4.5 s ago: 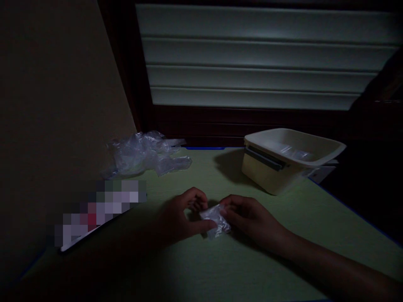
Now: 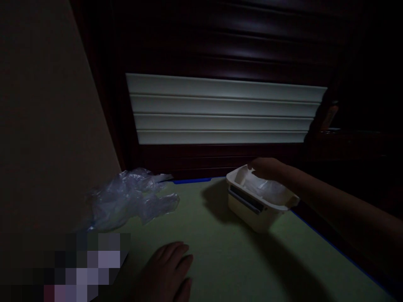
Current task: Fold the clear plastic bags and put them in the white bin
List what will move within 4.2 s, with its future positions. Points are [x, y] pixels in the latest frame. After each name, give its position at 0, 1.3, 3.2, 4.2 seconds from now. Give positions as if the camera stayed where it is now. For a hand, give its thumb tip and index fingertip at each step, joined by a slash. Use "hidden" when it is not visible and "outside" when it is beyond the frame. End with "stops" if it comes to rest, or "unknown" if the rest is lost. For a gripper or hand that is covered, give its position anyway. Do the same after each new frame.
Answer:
clear plastic glove: [157, 206] [156, 210] [189, 260] [180, 265]
left hand: [183, 278]/[196, 261] [169, 252]/[169, 246] [160, 225]/[172, 220] [171, 231]/[168, 237]
right hand: [245, 169]/[244, 164] [173, 213]/[172, 205] [213, 231]/[213, 233] [207, 229]/[207, 233]

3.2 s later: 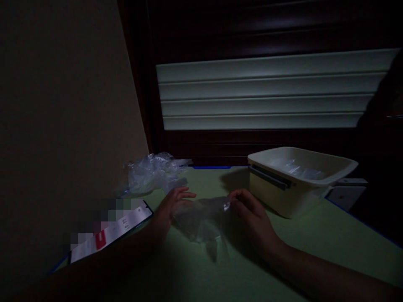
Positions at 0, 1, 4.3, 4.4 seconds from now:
clear plastic glove: [205, 221] [196, 224] [205, 218] [204, 222]
left hand: [179, 186]/[190, 190] [189, 194]/[186, 203] [191, 197]/[190, 212] unknown

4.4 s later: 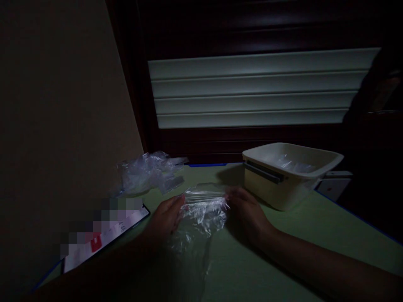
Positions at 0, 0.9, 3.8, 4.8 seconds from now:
clear plastic glove: [201, 218] [214, 231] [216, 226] [209, 225]
right hand: [226, 196]/[225, 194] [229, 188]/[235, 201] [239, 181]/[238, 175] [234, 239]/[210, 207]

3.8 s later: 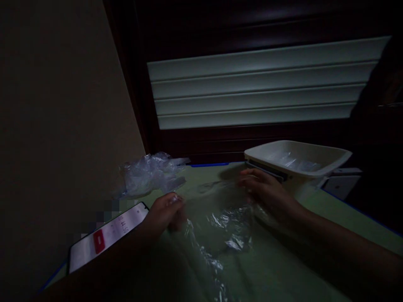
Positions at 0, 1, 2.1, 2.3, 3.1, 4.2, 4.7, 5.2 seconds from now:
clear plastic glove: [217, 226] [211, 226] [212, 212] [212, 214] [215, 233] [212, 234] [218, 226] [218, 234]
right hand: [240, 181]/[239, 175] [236, 240]/[211, 208] [224, 208]/[222, 212] [229, 199]/[225, 204] [217, 185]/[209, 182] [201, 200]/[203, 183] [218, 197]/[218, 187] [226, 226]/[224, 202]

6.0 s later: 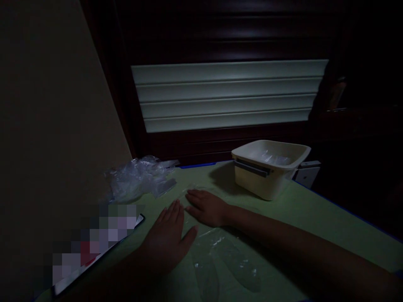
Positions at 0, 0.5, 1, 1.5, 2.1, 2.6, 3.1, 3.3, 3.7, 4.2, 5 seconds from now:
clear plastic glove: [211, 232] [213, 228] [209, 224] [208, 225] [203, 215] [202, 225] [205, 225] [205, 226] [203, 228] [209, 228] [207, 228]
left hand: [195, 229]/[183, 209] [190, 221]/[183, 202] [195, 232]/[196, 212] [196, 234]/[196, 212] [193, 236]/[197, 214] [182, 234]/[191, 236] [196, 225]/[188, 234] [196, 227]/[191, 224] [201, 234]/[196, 239] [198, 233]/[198, 238] [204, 254]/[206, 247]
right hand: [187, 207]/[186, 196] [217, 188]/[215, 176] [210, 211]/[206, 198] [216, 212]/[212, 201] [207, 273]/[201, 281] [202, 221]/[204, 223] [207, 215]/[208, 210] [213, 216]/[207, 210] [208, 228]/[206, 234] [221, 220]/[223, 225] [216, 256]/[216, 256]

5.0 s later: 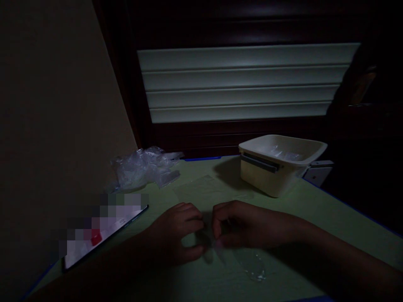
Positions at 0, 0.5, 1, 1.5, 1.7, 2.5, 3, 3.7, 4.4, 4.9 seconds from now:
clear plastic glove: [210, 220] [208, 220] [206, 216] [206, 216] [204, 216] [213, 221] [216, 216] [216, 207] [217, 210] [215, 215]
left hand: [206, 245]/[207, 238] [204, 234]/[202, 240] [202, 243]/[194, 248] [202, 246]/[201, 243] [203, 244]/[201, 242] [203, 243]/[211, 236] [201, 240]/[207, 232] [207, 232]/[213, 227] [216, 241]/[212, 237] [212, 232]/[206, 244]
right hand: [218, 247]/[218, 247] [223, 250]/[209, 232] [210, 227]/[206, 223] [211, 223]/[205, 200] [209, 220]/[205, 215] [211, 211]/[210, 212] [223, 211]/[216, 214] [236, 243]/[232, 240] [232, 249]/[232, 257] [227, 262]/[217, 241]

